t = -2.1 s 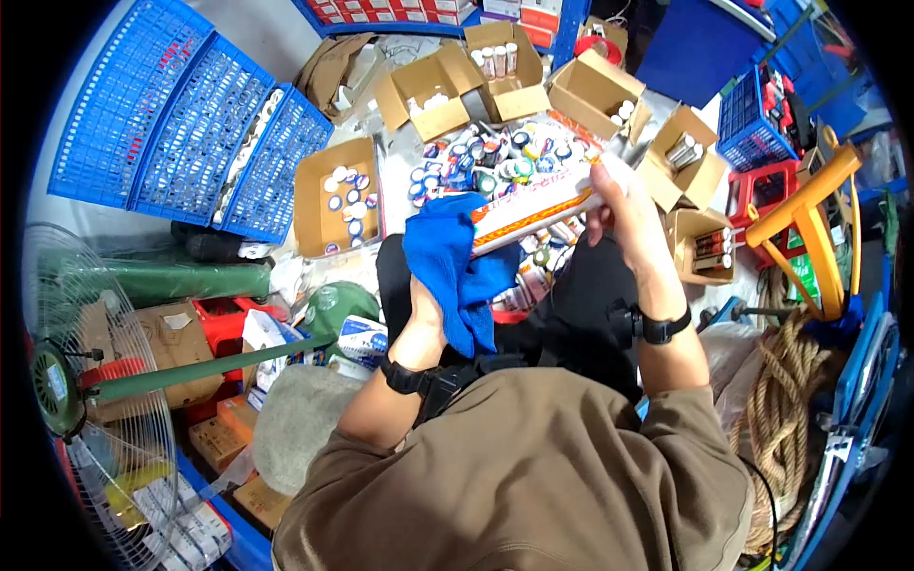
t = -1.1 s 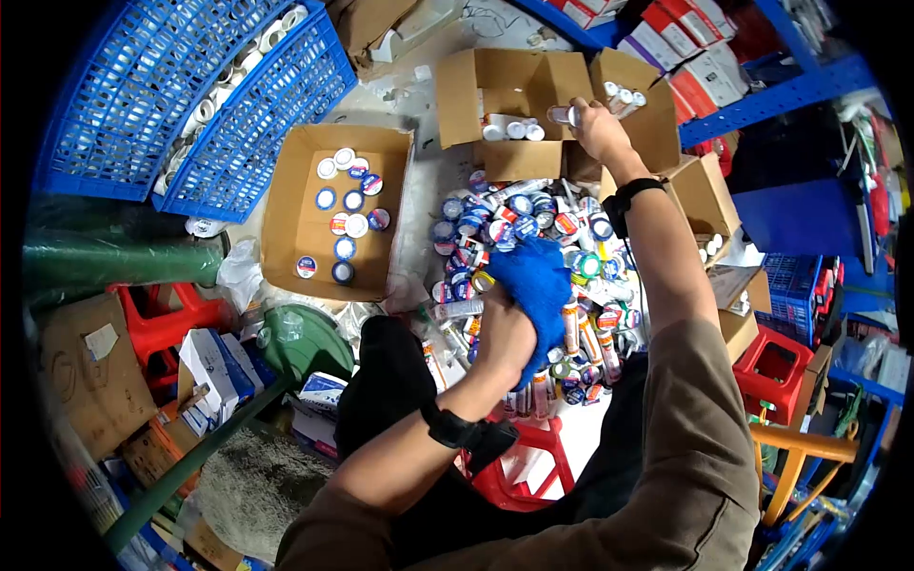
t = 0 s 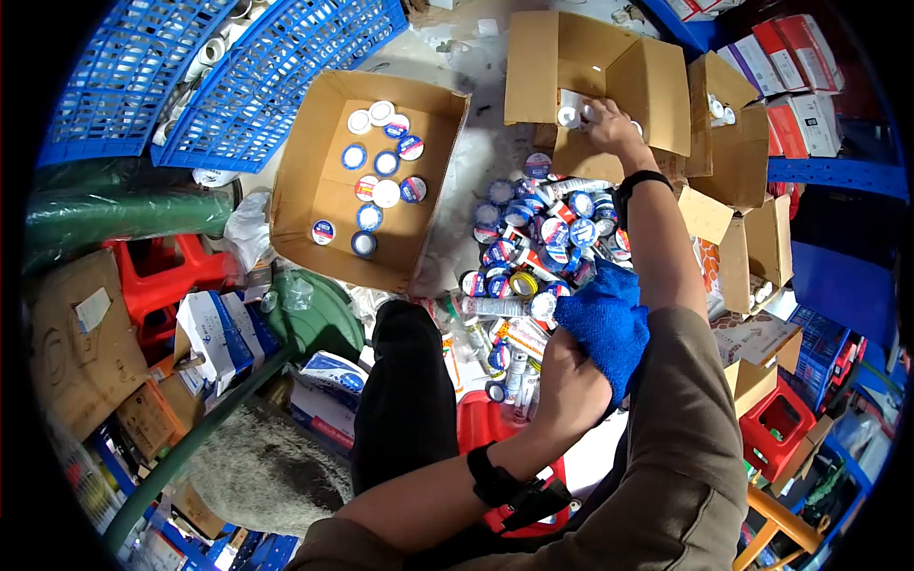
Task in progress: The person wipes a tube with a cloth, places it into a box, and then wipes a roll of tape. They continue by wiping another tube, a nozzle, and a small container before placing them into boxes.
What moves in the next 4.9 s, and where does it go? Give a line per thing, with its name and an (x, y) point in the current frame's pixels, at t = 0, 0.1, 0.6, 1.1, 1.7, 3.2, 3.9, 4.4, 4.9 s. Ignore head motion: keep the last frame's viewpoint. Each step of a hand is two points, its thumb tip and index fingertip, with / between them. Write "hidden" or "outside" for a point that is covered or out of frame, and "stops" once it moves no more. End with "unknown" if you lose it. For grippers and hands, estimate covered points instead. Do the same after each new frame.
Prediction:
blue cloth: (606, 324) (608, 323) (608, 323) (614, 327) (398, 329) (317, 356) (505, 441) (578, 482) (564, 513)
white tube with orange pattern: (634, 130) (634, 130) (634, 130) (629, 131) hidden hidden (664, 188) stops
white tube with orange pattern: (451, 365) (451, 365) (451, 365) (451, 365) (451, 365) hidden (625, 446) (580, 537) (580, 556)
left hand: (629, 329)/(625, 311) (629, 329)/(628, 311) (628, 329)/(627, 314) (636, 334)/(635, 312) (396, 314)/(391, 262) (256, 340)/(298, 274) (544, 452)/(551, 424) (583, 467)/(612, 459) (587, 524)/(607, 479)
right hand: (592, 120)/(589, 100) (592, 125)/(586, 106) (574, 116)/(578, 97) (634, 94)/(634, 91) (482, 387)/(481, 368) (451, 354)/(458, 353) (639, 472)/(604, 457) (579, 568)/(600, 549) outside/(597, 553)

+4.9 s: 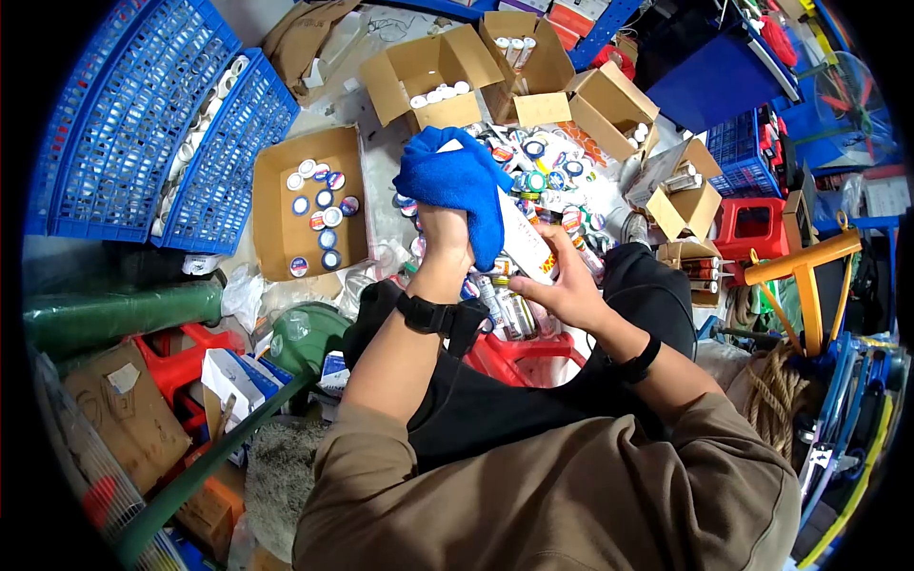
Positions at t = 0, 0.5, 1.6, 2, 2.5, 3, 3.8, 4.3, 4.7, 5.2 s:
blue cloth: (457, 186) (465, 224) (519, 238) (503, 229) (484, 224) (503, 250) (477, 204) (472, 164) (415, 143) (420, 132)
white tube with orange pattern: (517, 234) (521, 193) (515, 176) (492, 175) (474, 173) (570, 233) (489, 191) (486, 132) (436, 46) (409, 84)
left hand: (455, 161)/(459, 152) (475, 176)/(444, 164) (508, 200)/(521, 175) (498, 195)/(506, 165) (457, 182)/(491, 168) (522, 216)/(543, 228) (441, 172)/(488, 169) (466, 143)/(471, 127) (428, 143)/(429, 149) (437, 135)/(426, 134)
right hand: (525, 263)/(531, 229) (575, 250)/(539, 226) (545, 254)/(543, 210) (555, 237)/(531, 204) (549, 249)/(533, 218) (610, 146)/(600, 154) (556, 217)/(542, 226) (484, 139)/(489, 116) (442, 37)/(445, 21) (417, 78)/(408, 70)

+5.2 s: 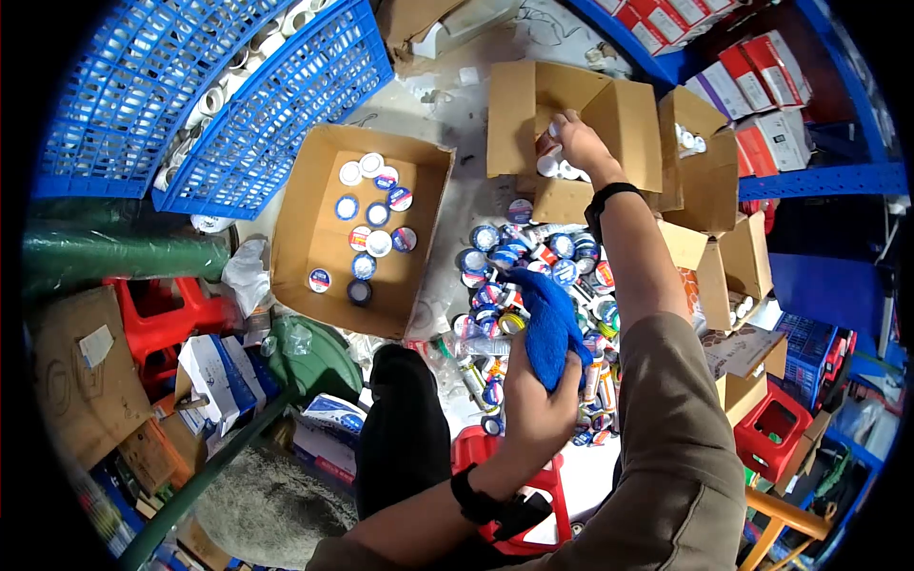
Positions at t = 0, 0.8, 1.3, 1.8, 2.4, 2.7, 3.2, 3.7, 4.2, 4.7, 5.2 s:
blue cloth: (550, 323) (558, 330) (559, 329) (488, 335) (502, 338) (502, 329) (620, 394) outside hidden hidden hidden
white, red and black sealant tube with nozzle: hidden hidden hidden hidden (558, 229) (563, 230) (657, 371) outside outside outside hidden
left hand: (572, 351)/(557, 329) (583, 358)/(563, 334) (586, 362)/(561, 332) (512, 352)/(516, 337) (527, 357)/(530, 345) (542, 361)/(524, 334) (610, 426)/(613, 366) unknown
right hand: (565, 136)/(557, 117) (544, 145)/(547, 129) (541, 149)/(541, 132) (530, 243)/(529, 230) (530, 237)/(537, 230) (540, 244)/(544, 239) (643, 396)/(663, 358) outside outside outside outside

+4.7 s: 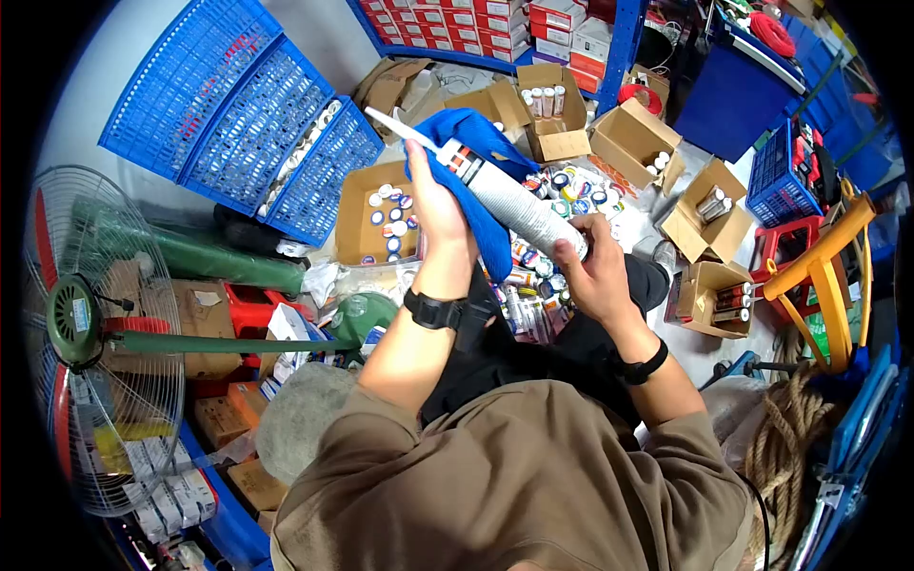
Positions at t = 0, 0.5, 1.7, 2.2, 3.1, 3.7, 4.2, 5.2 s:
blue cloth: (474, 178) (535, 199) (590, 283) (555, 165) (532, 294) (589, 278) (581, 267) (621, 269)
white, red and black sealant tube with nozzle: (514, 204) (519, 178) (567, 243) (579, 221) (601, 255) (812, 285) (755, 311) (735, 322)
left hand: (403, 139)/(458, 129) (496, 182)/(534, 169) (550, 278)/(579, 254) (570, 257)/(566, 182) (536, 233)/(567, 243) (589, 235)/(600, 251) (575, 224)/(585, 239) (613, 235)/(619, 250)
right hand: (554, 239)/(572, 223) (582, 230)/(580, 232) (624, 190)/(607, 140) (552, 229)/(575, 190) (705, 235)/(693, 225) (845, 275)/(845, 270) (784, 307)/(786, 306) (748, 322)/(750, 326)

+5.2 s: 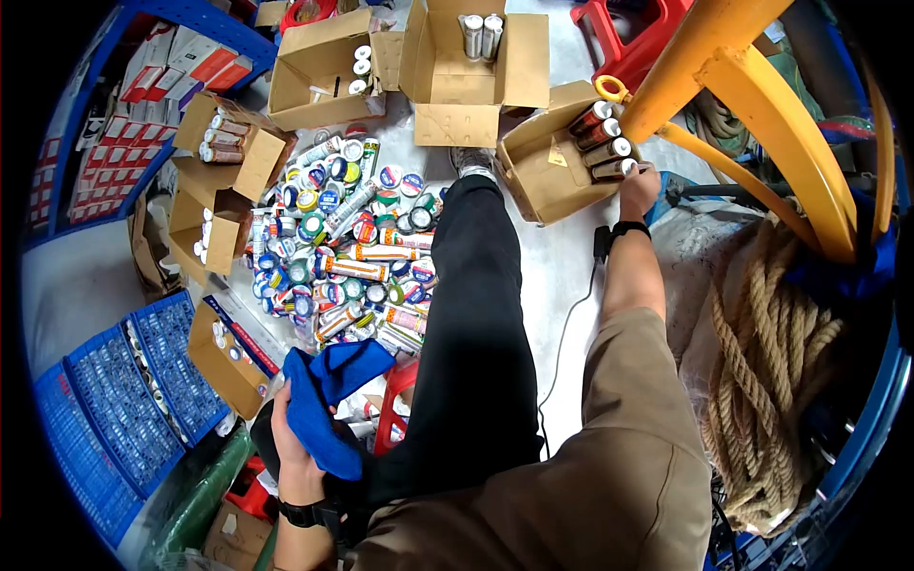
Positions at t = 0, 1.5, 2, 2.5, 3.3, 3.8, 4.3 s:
blue cloth: (328, 397) (236, 242) (287, 188) (279, 198) (255, 364) (271, 270) (312, 225)
white tube with orange pattern: (357, 268) (357, 268) (357, 268) (355, 276) (242, 372) (211, 347) (284, 280)
left hand: (283, 376)/(308, 372) (236, 303)/(241, 292) (325, 269)/(310, 260) (342, 281)/(332, 288) (244, 402)/(217, 375) (175, 402)/(175, 387) (296, 387)/(257, 377)
right hand: (633, 161)/(640, 162) (244, 181)/(199, 201) (269, 188)/(265, 153) (288, 207)/(274, 172) (278, 378)/(247, 354) (260, 308)/(241, 261) (291, 184)/(262, 194)

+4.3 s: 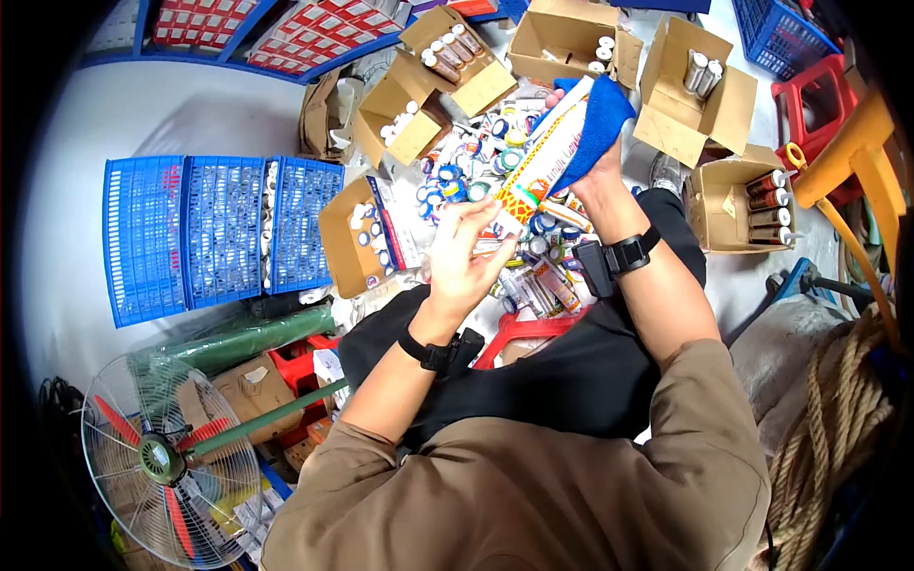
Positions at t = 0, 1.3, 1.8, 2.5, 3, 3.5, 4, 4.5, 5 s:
blue cloth: (594, 128) (479, 182) (494, 237) (475, 173) (467, 181) (461, 268) (456, 239) (464, 249) (462, 252)
white tube with orange pattern: (543, 157) (411, 154) (431, 165) (469, 212) (466, 247) (370, 205) (387, 221) (404, 197) (407, 196)
left hand: (514, 236)/(498, 203) (372, 130)/(359, 117) (393, 158)/(434, 141) (474, 188)/(476, 184) (414, 159)/(460, 153) (282, 181)/(325, 163) (341, 174)/(366, 170) (372, 163)/(375, 154) (394, 162)/(384, 160)
right hand: (596, 92)/(565, 87) (470, 171)/(476, 184) (456, 199)/(475, 212) (488, 169)/(470, 178) (463, 210)/(446, 188) (448, 216)/(442, 227) (451, 232)/(432, 224) (461, 190)/(447, 220) (453, 228)/(438, 213)

